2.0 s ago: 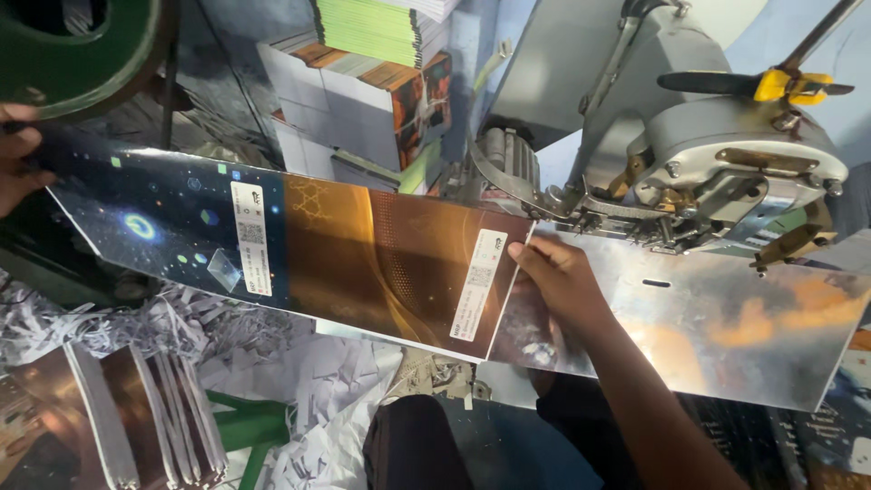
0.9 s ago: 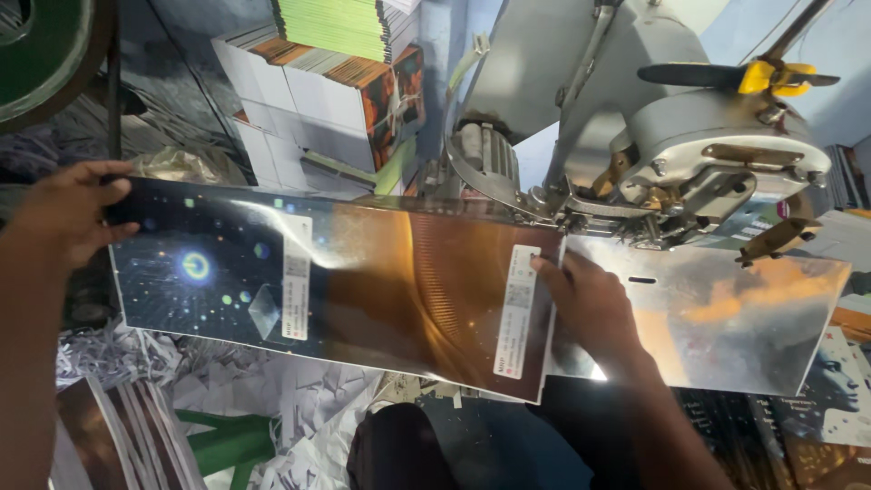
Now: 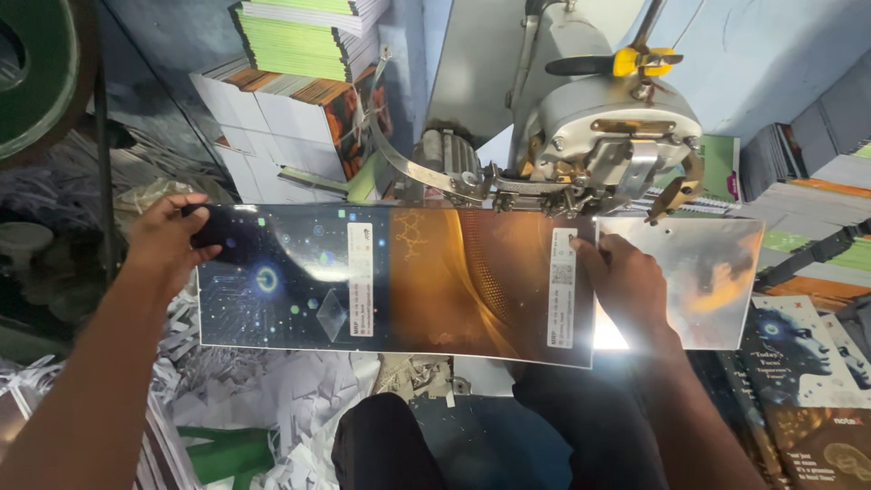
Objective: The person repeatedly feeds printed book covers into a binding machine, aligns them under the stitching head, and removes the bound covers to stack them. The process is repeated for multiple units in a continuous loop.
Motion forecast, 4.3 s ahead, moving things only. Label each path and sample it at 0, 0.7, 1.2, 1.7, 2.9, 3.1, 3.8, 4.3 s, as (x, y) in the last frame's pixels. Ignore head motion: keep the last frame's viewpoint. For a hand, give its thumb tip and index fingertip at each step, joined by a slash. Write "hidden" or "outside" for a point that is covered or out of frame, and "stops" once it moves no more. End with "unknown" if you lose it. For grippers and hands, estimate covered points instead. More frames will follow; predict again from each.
long glossy book with blue and brown cover: (391, 280) (421, 281) (429, 283) (460, 283) (516, 286) (527, 284) (546, 284) (582, 285)
left hand: (205, 212)/(202, 201) (234, 211)/(233, 201) (239, 212)/(237, 200) (277, 216)/(275, 198) (337, 221)/(331, 198) (350, 220)/(342, 198) (368, 224)/(349, 196) (394, 244)/(397, 221)
right hand: (578, 244)/(599, 260) (616, 256)/(626, 207) (623, 261)/(633, 211) (653, 259)/(666, 211) (705, 256)/(717, 213) (718, 253)/(728, 213) (733, 252)/(749, 217) (610, 240)/(622, 207)

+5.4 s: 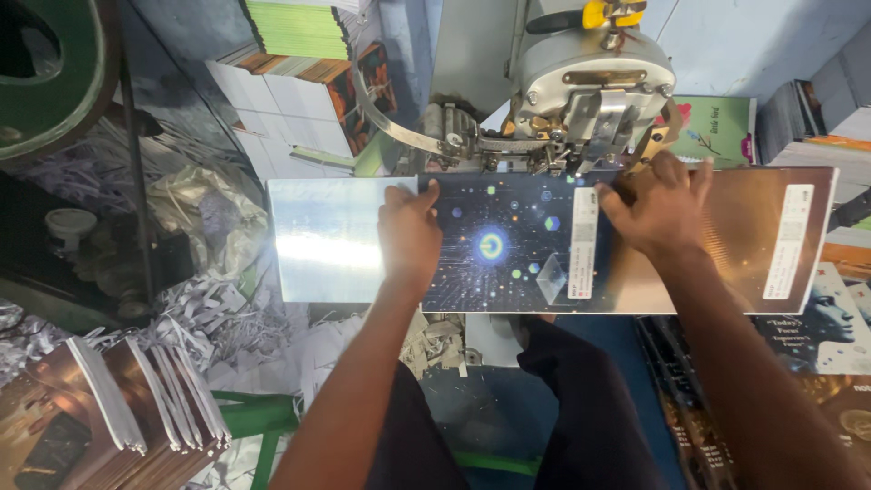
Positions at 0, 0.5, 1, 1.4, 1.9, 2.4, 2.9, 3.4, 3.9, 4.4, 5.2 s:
long glossy book with blue and brown cover: (611, 242) (639, 242) (654, 241) (676, 242) (697, 243) (719, 242) (733, 239) (738, 238) (736, 235) (762, 240) outside
left hand: (429, 211)/(438, 186) (458, 212)/(469, 185) (470, 212)/(479, 182) (485, 214)/(495, 184) (503, 216)/(511, 189) (526, 214)/(532, 189) (540, 215)/(545, 191) (541, 216)/(546, 191) (544, 223)/(547, 191) (572, 236)/(536, 189) (575, 242)/(545, 195)
right hand: (602, 197)/(626, 177) (602, 200)/(613, 163) (615, 199)/(627, 166) (580, 207)/(593, 169) (590, 210)/(604, 170) (609, 208)/(629, 170) (623, 207)/(643, 169) (626, 206)/(645, 166) (697, 226)/(674, 159) (768, 214)/(760, 173) outside

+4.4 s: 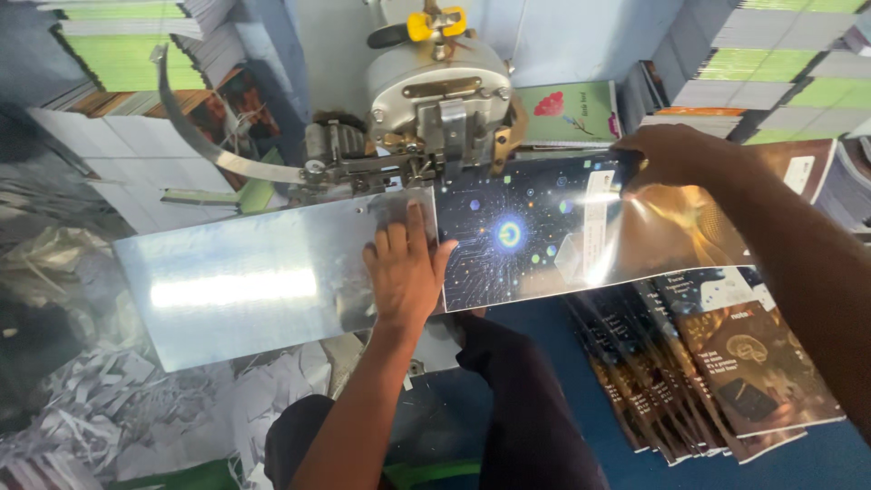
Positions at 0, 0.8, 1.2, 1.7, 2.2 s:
long glossy book with blue and brown cover: (626, 218) (746, 306) (841, 321) outside (682, 335)
right hand: (626, 194)/(615, 158) (788, 318)/(802, 320) (867, 320)/outside outside (698, 296)/(720, 259)

